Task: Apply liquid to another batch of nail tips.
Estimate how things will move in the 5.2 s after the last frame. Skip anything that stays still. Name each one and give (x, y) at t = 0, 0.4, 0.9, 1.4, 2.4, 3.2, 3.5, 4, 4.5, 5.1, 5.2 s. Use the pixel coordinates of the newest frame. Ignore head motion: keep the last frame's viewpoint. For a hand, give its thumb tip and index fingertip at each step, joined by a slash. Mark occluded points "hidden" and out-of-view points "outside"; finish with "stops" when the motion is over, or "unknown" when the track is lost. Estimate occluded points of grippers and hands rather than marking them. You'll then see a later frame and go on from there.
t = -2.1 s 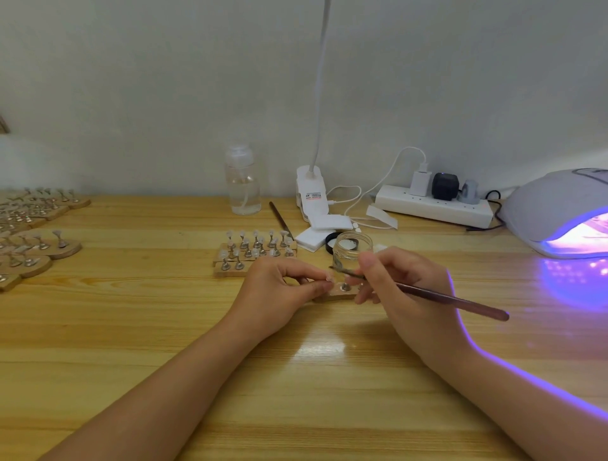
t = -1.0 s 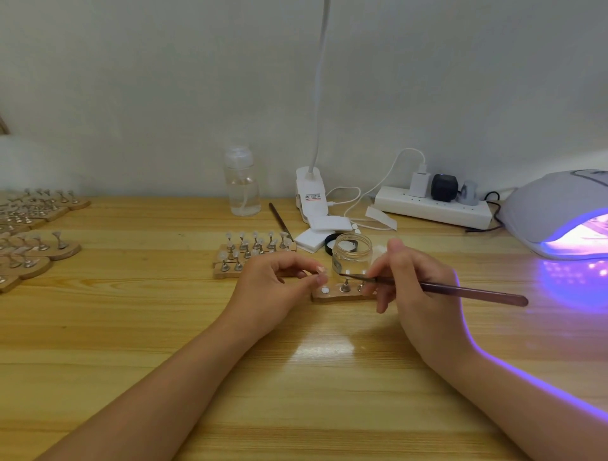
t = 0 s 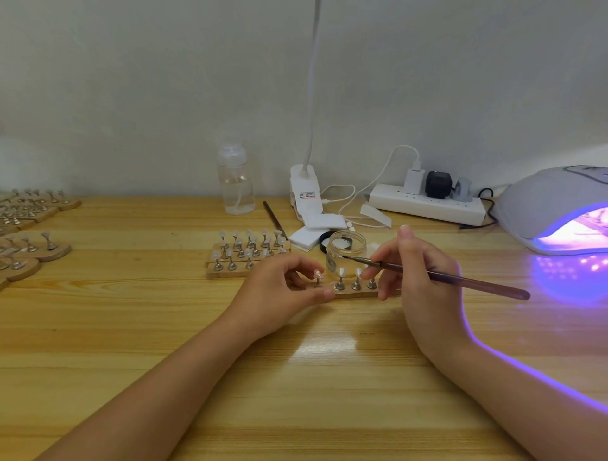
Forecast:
brown nail brush: (435, 276) (442, 275) (449, 274) (444, 275) (409, 202) (406, 198) (432, 188) (431, 286) (430, 296) (422, 294) (424, 291)
metal stand with nail tip: (340, 280) (340, 280) (340, 280) (330, 280) (334, 279) (334, 275) stops
left hand: (338, 291)/(332, 269) (331, 295)/(333, 272) (325, 297)/(334, 275) (337, 287)/(338, 279) (336, 286)/(338, 286) (334, 287)/(335, 282) (334, 282)/(340, 275) (330, 278)/(338, 271) (330, 278)/(340, 267) stops
right hand: (403, 227)/(368, 259) (412, 227)/(375, 258) (413, 221)/(385, 251) (403, 224)/(380, 253) (355, 199)/(385, 213) (360, 194)/(389, 213) (386, 177)/(405, 203) (372, 241)/(354, 260) (378, 244)/(352, 280) (377, 244)/(349, 272) (375, 249)/(350, 282)

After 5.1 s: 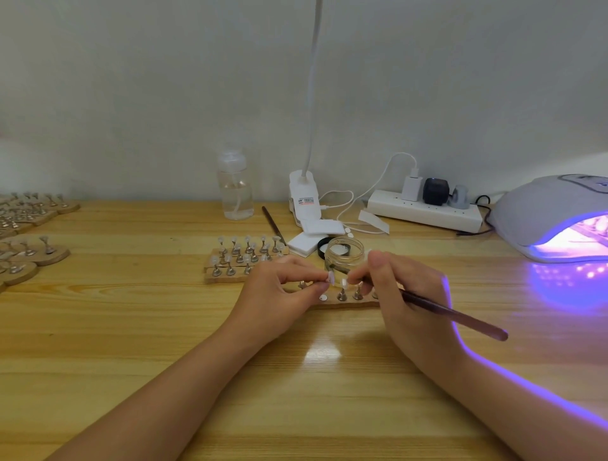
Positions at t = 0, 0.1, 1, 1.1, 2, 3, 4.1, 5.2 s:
right hand: (375, 251)/(347, 279) (373, 256)/(349, 288) (382, 253)/(353, 287) (371, 250)/(350, 284) (375, 256)/(351, 296) (375, 254)/(346, 284) (367, 257)/(344, 282) (371, 258)/(346, 291)

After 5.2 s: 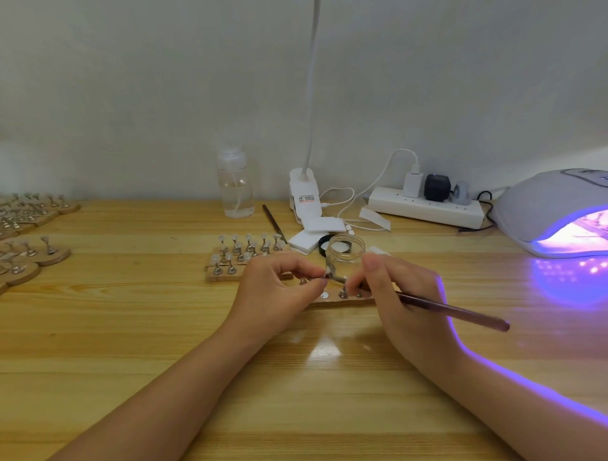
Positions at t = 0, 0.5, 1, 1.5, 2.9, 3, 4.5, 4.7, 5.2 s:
brown nail brush: (419, 302) (422, 297) (424, 297) (424, 299) (424, 300) (428, 301) (421, 300) (423, 302) (432, 303)
left hand: (327, 279)/(333, 275) (332, 279)/(335, 274) (332, 279)/(335, 275) (334, 278)/(335, 274) (333, 276)/(337, 270) (334, 277)/(337, 270) (330, 275)/(343, 262) stops
right hand: (372, 255)/(347, 288) (376, 251)/(349, 285) (381, 249)/(351, 285) (378, 250)/(350, 279) (373, 251)/(346, 284) (377, 253)/(350, 293) (376, 252)/(349, 281) (380, 250)/(351, 280) (384, 249)/(353, 284)

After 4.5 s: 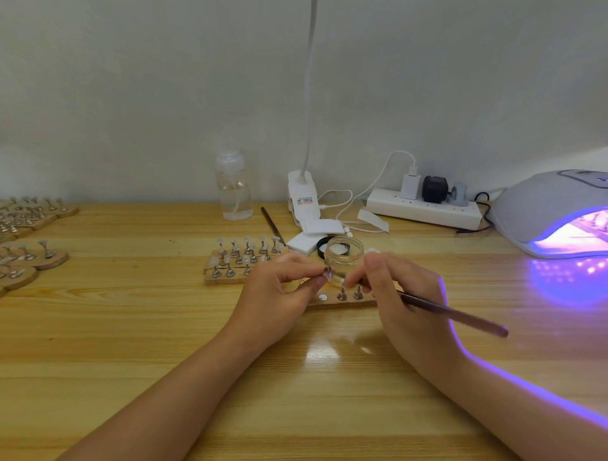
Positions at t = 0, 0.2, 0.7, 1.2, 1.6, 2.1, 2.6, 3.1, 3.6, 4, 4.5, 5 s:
brown nail brush: (419, 302) (421, 304) (430, 304) (426, 301) (426, 303) (431, 301) (424, 296) (424, 296) (421, 300) (425, 301) (437, 287) (435, 279)
metal stand with nail tip: (327, 274) (328, 274) (327, 272) (327, 272) (325, 273) (325, 273) (325, 274) (325, 274) (325, 272) (325, 274) (321, 272) (326, 287)
left hand: (329, 277)/(341, 264) (329, 278)/(341, 265) (328, 278)/(340, 264) (328, 279)/(339, 265) (328, 279)/(338, 265) (328, 278)/(336, 264) (328, 280)/(337, 267) (329, 279)/(336, 266) (330, 276)/(333, 269) (328, 278)/(331, 270) (329, 278)/(333, 271) (331, 289)/(331, 287)
right hand: (374, 254)/(348, 284) (378, 252)/(349, 282) (382, 251)/(352, 286) (381, 251)/(350, 290) (381, 252)/(351, 282) (382, 250)/(351, 286) (378, 250)/(350, 289) (370, 246)/(350, 281) (378, 252)/(349, 278) (373, 253)/(345, 293) (397, 238)/(365, 273) (404, 233)/(369, 261)

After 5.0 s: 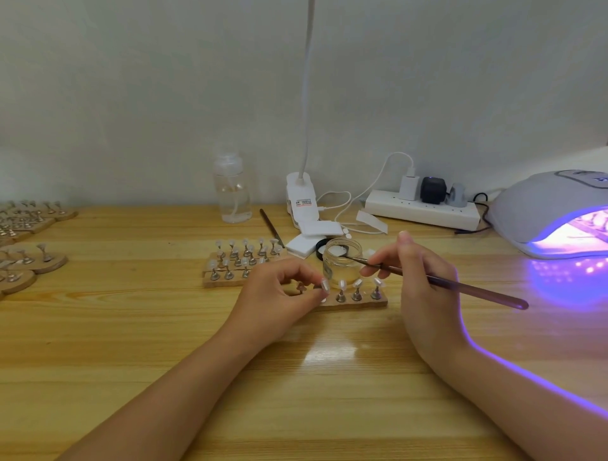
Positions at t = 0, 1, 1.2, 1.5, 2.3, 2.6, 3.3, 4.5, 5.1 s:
brown nail brush: (433, 280) (392, 302) (379, 304) (377, 306) (433, 290) (425, 203) (379, 202) (425, 265) (419, 274)
metal stand with nail tip: (341, 292) (341, 292) (341, 292) (341, 292) (326, 276) (323, 268) stops
left hand: (330, 291)/(329, 289) (335, 297)/(329, 267) (335, 299)/(330, 266) (336, 302)/(332, 270) (338, 282)/(341, 275) (335, 278)/(335, 268) (332, 275)/(335, 268) (324, 275)/(332, 262) (326, 275)/(334, 263)
right hand: (401, 234)/(367, 262) (349, 268)/(347, 264) (335, 285)/(343, 272) (336, 286)/(338, 273) (394, 234)/(356, 235) (375, 180)/(366, 202) (337, 189)/(368, 215) (369, 220)/(355, 249) (374, 231)/(346, 271)

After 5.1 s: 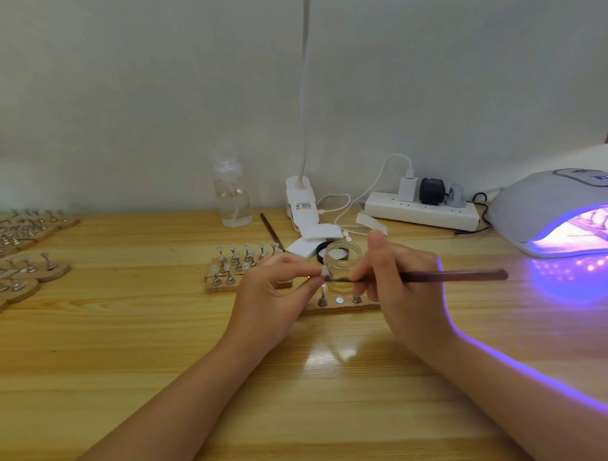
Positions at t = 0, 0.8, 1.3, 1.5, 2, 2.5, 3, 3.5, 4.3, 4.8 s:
brown nail brush: (418, 277) (413, 272) (412, 268) (417, 268) (423, 267) (419, 276) (412, 288) (415, 288) (413, 285) (412, 279)
left hand: (327, 279)/(334, 267) (326, 279)/(334, 268) (323, 276)/(331, 267) (323, 275)/(332, 264) (323, 275)/(330, 267) (322, 273)/(324, 269) (320, 275)/(322, 271) stops
right hand: (373, 235)/(346, 275) (373, 227)/(347, 271) (378, 222)/(347, 264) (378, 218)/(347, 262) (383, 220)/(350, 270) (378, 223)/(351, 262) (368, 242)/(340, 275) (369, 243)/(343, 281) (365, 243)/(342, 284) (363, 240)/(344, 284)

